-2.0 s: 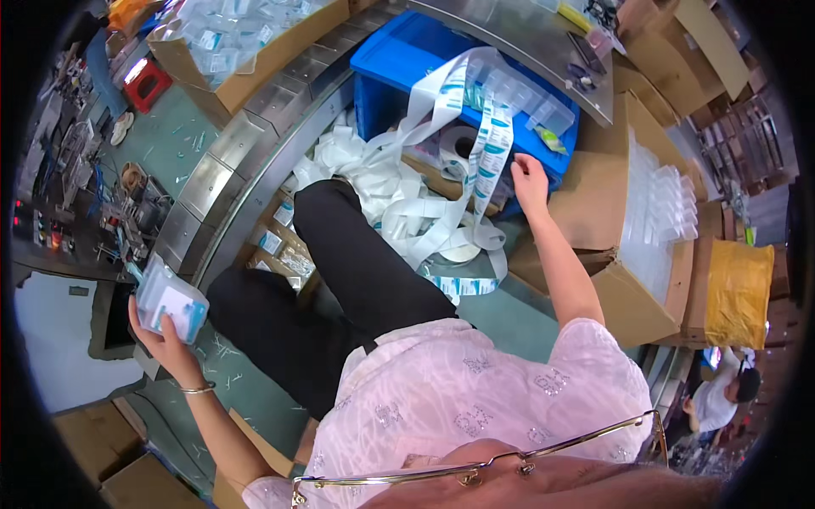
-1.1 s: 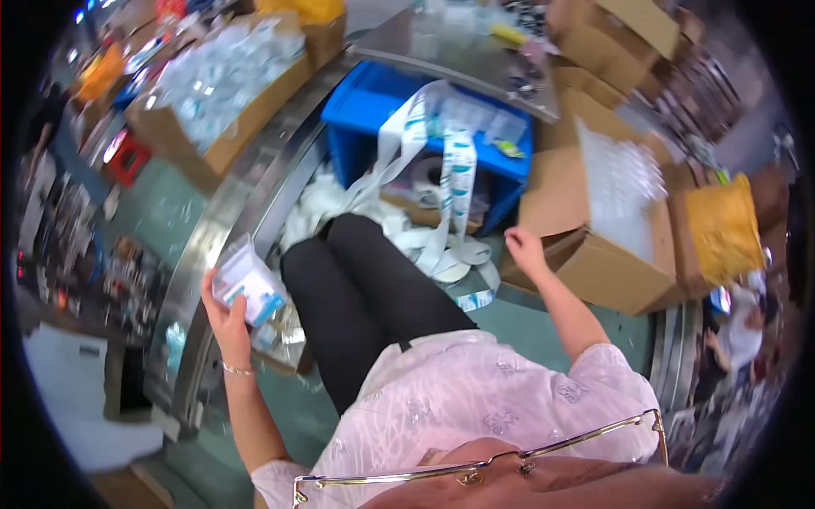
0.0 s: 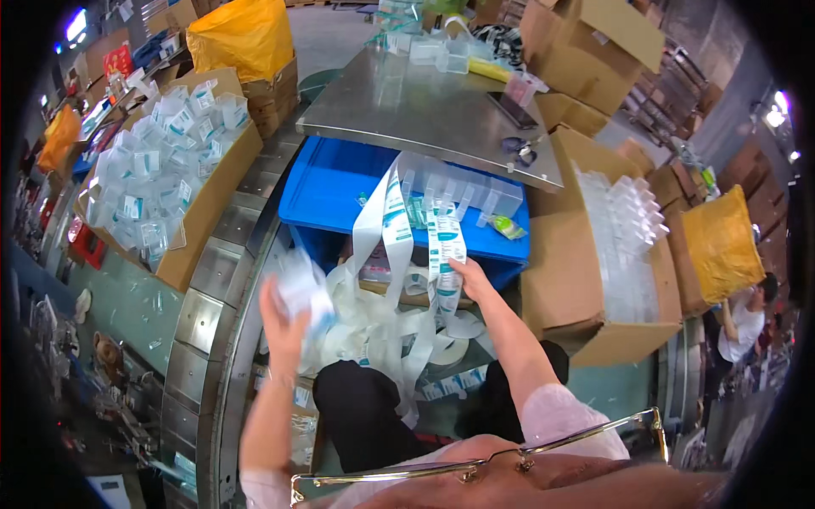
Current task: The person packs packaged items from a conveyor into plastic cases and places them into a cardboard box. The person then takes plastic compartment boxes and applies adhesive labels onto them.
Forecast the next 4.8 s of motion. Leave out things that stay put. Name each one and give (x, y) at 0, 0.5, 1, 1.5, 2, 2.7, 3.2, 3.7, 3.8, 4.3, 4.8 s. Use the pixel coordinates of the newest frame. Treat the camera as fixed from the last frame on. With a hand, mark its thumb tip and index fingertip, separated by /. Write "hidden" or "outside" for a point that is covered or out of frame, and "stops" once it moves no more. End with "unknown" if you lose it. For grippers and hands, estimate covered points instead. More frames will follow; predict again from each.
small labeled clear plastic case: (303, 290) (304, 180) (304, 180) (304, 180) (304, 180) (304, 180) (268, 198) outside outside outside (251, 500)
bunch of teal wrapped packets: hidden hidden hidden hidden (189, 423) (189, 423) (189, 423) (202, 417) (203, 419) (197, 421) (191, 447)
white strip of teal-printed labels: (447, 252) (457, 255) (472, 301) (365, 301) (376, 352) (381, 374) stops
white strip of teal-printed labels: (395, 219) (395, 219) (395, 259) (348, 355) (383, 395) (370, 430) stops
left hand: (309, 313)/(270, 277) (369, 220)/(360, 210) (420, 210)/(464, 216) (250, 294)/(231, 205) (307, 436)/(292, 408) (356, 414)/(326, 392) (279, 416)/(233, 405) outside outside outside (275, 503)/(239, 501)
right hand: (451, 260)/(444, 256) (463, 249)/(456, 237) (498, 374)/(490, 347) (464, 415)/(452, 397) (510, 370)/(502, 362) (432, 224)/(430, 201) (273, 206)/(281, 206) (193, 418)/(190, 381) (190, 422)/(197, 378) (196, 440)/(203, 409) (194, 457)/(188, 448)

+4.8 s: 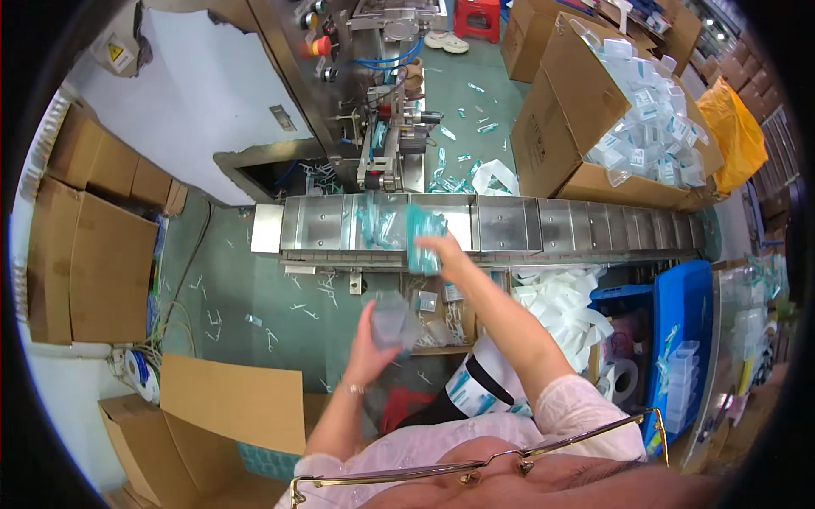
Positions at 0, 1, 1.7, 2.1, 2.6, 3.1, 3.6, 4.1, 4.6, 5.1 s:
small labeled clear plastic case: (393, 322) (533, 386) (503, 392) (495, 374) (501, 368) (218, 454) hidden hidden hidden hidden
bunch of teal wrapped packets: (424, 238) (525, 381) (498, 393) (391, 433) (285, 450) (220, 450) hidden hidden hidden hidden
left hand: (403, 349)/(376, 303) (521, 397)/(528, 363) (490, 411)/(488, 393) (491, 368)/(495, 336) (504, 369)/(503, 335) (222, 472)/(216, 466) (313, 420)/(300, 413) (309, 438)/(301, 427) (280, 329)/(263, 309) (582, 401)/(595, 397)
right hand: (418, 247)/(415, 230) (535, 412)/(555, 393) (506, 397)/(543, 351) (483, 394)/(516, 363) (487, 391)/(518, 358) (504, 391)/(512, 363) (513, 396)/(519, 371) (502, 408)/(506, 384) (648, 393)/(669, 386) (658, 415)/(680, 405)

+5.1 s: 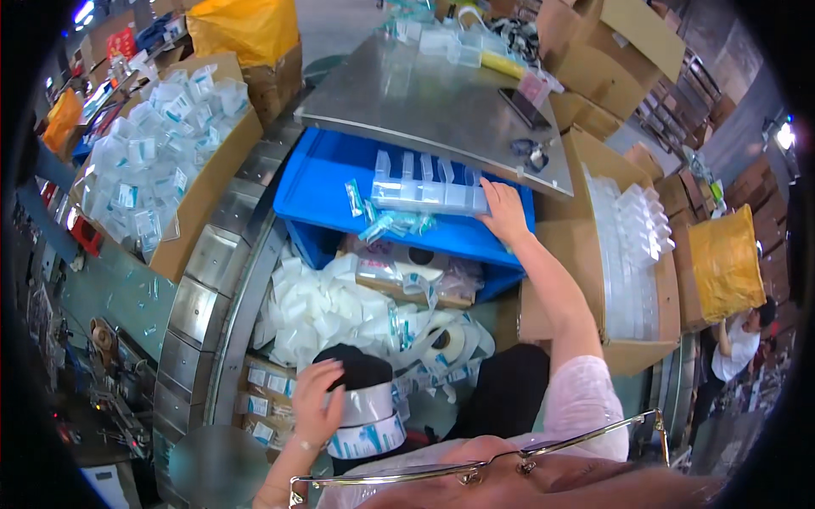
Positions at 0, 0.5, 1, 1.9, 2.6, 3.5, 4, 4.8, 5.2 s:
row of clear plastic boxes with open lids: (429, 190) (282, 298) (270, 409) (252, 420) (278, 397) (301, 353) (277, 394) (316, 387) (317, 384)
left hand: (341, 388)/(341, 374) (350, 395)/(327, 362) (271, 437)/(293, 408) (278, 455)/(291, 432) (296, 434)/(325, 412) (299, 395)/(333, 362) (281, 419)/(302, 394) (309, 413)/(337, 389) (307, 404)/(338, 382)
right hand: (483, 217)/(484, 185) (442, 396)/(446, 367) (397, 439)/(372, 426) (356, 337)/(361, 337) (391, 227)/(415, 187) (421, 425)/(409, 408) (427, 433)/(417, 419) (405, 421)/(391, 416) (412, 427)/(413, 426)

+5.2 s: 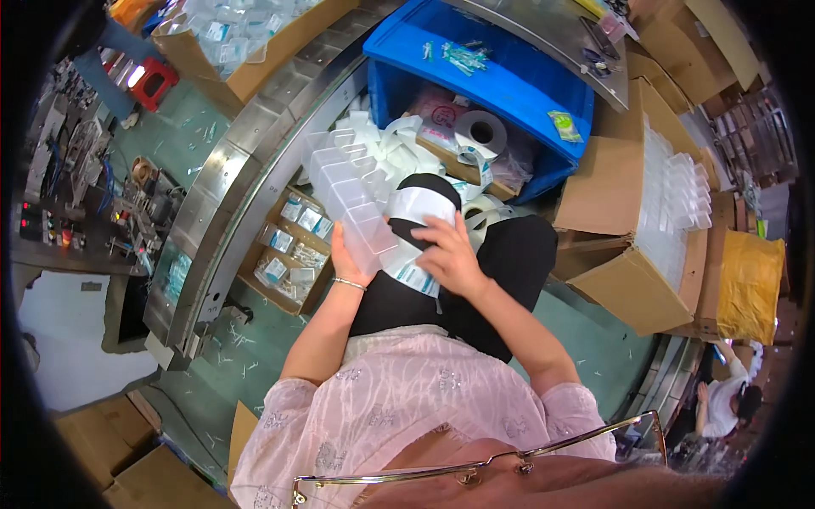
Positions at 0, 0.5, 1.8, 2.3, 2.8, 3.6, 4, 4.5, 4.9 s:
white strip of teal-printed labels: (423, 206) (423, 206) (423, 206) (425, 213) (420, 225) stops
row of clear plastic boxes with open lids: (350, 204) (389, 156) (393, 163) (357, 157) (339, 150) (345, 175) (351, 174) (358, 158) (345, 167)
white and blue adhesive label: (402, 258) (452, 282) (413, 243) (384, 224) (360, 222) (350, 221) (356, 219) (388, 221) hidden
white and teal adhesive label: hidden hidden hidden hidden hidden hidden (419, 228) (506, 246) (432, 257)
left hand: (333, 221)/(370, 210) (377, 205)/(381, 193) (376, 203)/(390, 192) (343, 186)/(361, 180) (330, 179)/(364, 175) (330, 191)/(360, 179) (332, 190)/(364, 179) (358, 183)/(359, 171) (335, 199)/(381, 178)
right hand: (427, 268)/(430, 266) (471, 264)/(488, 248) (480, 224)/(496, 212) (449, 237)/(440, 219) (423, 215)/(416, 196) (421, 217)/(406, 202) (424, 215)/(416, 210) (526, 252)/(532, 244) (438, 233)/(444, 223)

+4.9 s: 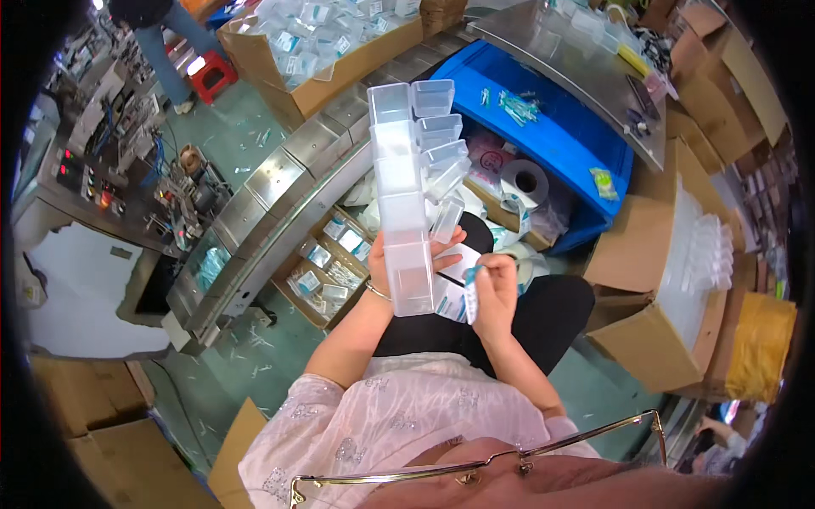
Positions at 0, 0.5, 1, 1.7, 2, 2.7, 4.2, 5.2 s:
white strip of teal-printed labels: (460, 261) (460, 261) (460, 261) (460, 261) (413, 263) (435, 258) hidden hidden
row of clear plastic boxes with open lids: (405, 197) (402, 209) (381, 203) (372, 200) (276, 185) (391, 243) (459, 220) (447, 212)
white and teal adhesive label: (471, 294) (435, 292) (410, 283) hidden hidden hidden hidden hidden
white and blue adhesive label: hidden hidden hidden hidden hidden (432, 296) (462, 284) (454, 277)
left hand: (391, 225)/(437, 213) (391, 240)/(437, 225) (399, 241)/(431, 227) (347, 213)/(356, 199) (277, 228)/(301, 198) (369, 253)/(401, 244) (431, 233)/(444, 239) (422, 236)/(430, 230)
right hand: (480, 273)/(487, 264) (432, 283)/(452, 265) (409, 313)/(430, 268) (423, 308)/(448, 262) (427, 282)/(418, 251) (446, 289)/(431, 283) (460, 278)/(479, 268) (470, 271)/(486, 258)

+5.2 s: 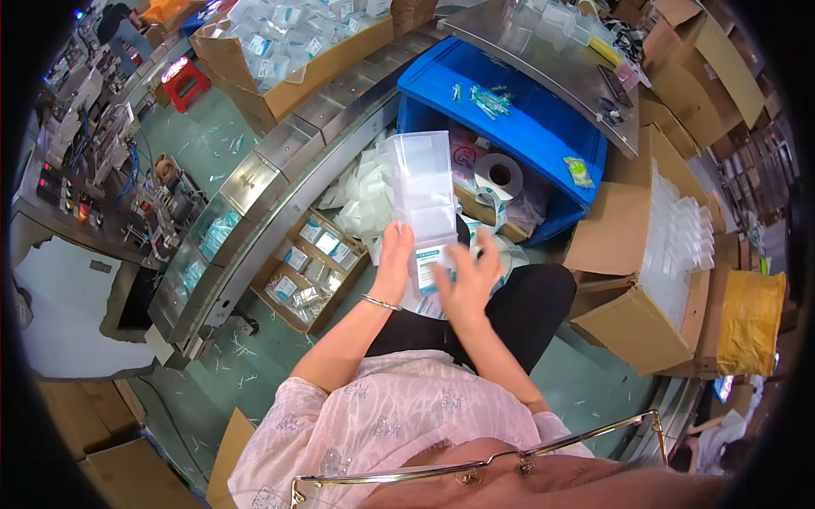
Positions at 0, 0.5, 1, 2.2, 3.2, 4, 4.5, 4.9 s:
white strip of teal-printed labels: hidden (433, 260) (444, 266) (456, 261) (456, 261) (456, 261) (456, 261) hidden
row of clear plastic boxes with open lids: (424, 204) (380, 202) (386, 206) (381, 221) (366, 225) (372, 248) (352, 237) (423, 227)
white and blue adhesive label: (434, 268) hidden hidden hidden (404, 289) hidden hidden hidden
white and teal adhesive label: hidden hidden (440, 267) (418, 284) hidden hidden hidden hidden
white and blue adhesive label: hidden hidden hidden hidden hidden (419, 297) (469, 324) (446, 278)
left hand: (401, 229)/(407, 224) (358, 212)/(394, 205) (366, 215)/(399, 208) (389, 225)/(425, 220) (352, 232)/(357, 213) (348, 256)/(379, 244) (341, 242)/(364, 234) (394, 227)/(411, 222)
right hand: (451, 261)/(465, 247) (425, 256)/(417, 236) (445, 257)/(441, 252) (413, 275)/(432, 258) (415, 305)/(434, 257) (431, 286)/(422, 280) (492, 325)/(496, 323) (453, 268)/(467, 258)

